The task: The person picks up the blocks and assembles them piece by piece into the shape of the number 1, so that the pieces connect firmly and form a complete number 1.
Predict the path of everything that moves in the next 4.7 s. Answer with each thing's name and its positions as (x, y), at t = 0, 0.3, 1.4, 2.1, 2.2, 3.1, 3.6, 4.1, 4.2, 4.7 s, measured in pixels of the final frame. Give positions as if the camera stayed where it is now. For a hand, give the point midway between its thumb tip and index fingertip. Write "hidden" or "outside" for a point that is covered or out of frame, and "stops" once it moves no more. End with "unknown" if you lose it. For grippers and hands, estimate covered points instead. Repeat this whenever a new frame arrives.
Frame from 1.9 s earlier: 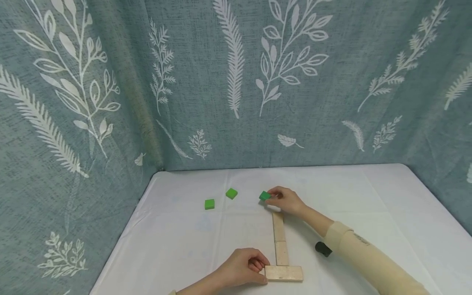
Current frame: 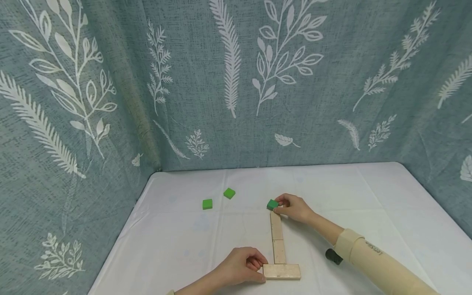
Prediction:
left hand: (256, 268) (256, 267) (256, 267) (256, 261) (255, 258) (233, 214) (217, 197) (205, 194) (204, 194) (201, 196)

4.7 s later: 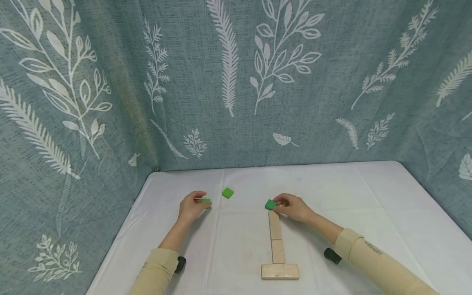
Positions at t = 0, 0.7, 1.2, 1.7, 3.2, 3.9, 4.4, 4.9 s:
light green square block: (206, 202) (206, 203) (206, 203) (209, 201) (241, 204) (256, 206) (260, 208) (261, 209)
left hand: (199, 197) (200, 200) (200, 200) (202, 198) (234, 201) (248, 203) (253, 206) (255, 208)

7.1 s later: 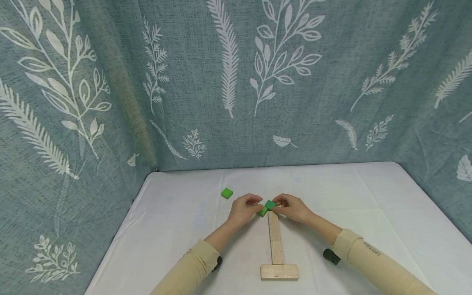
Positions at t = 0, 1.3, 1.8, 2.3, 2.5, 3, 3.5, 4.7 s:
left hand: (252, 201) (232, 193) (223, 191) (218, 190) (218, 190) (219, 190) (219, 191) (224, 195)

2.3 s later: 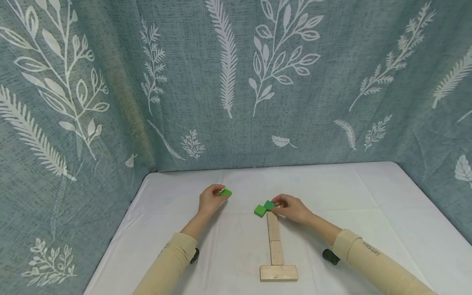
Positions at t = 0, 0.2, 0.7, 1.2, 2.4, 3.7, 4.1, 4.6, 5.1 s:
light green square block: (226, 193) (225, 193) (226, 193) (226, 194) (232, 198) (248, 209) (250, 212) (251, 213) hidden
left hand: (217, 190) (217, 191) (218, 191) (218, 192) (223, 195) (239, 207) (241, 210) (243, 212) unknown

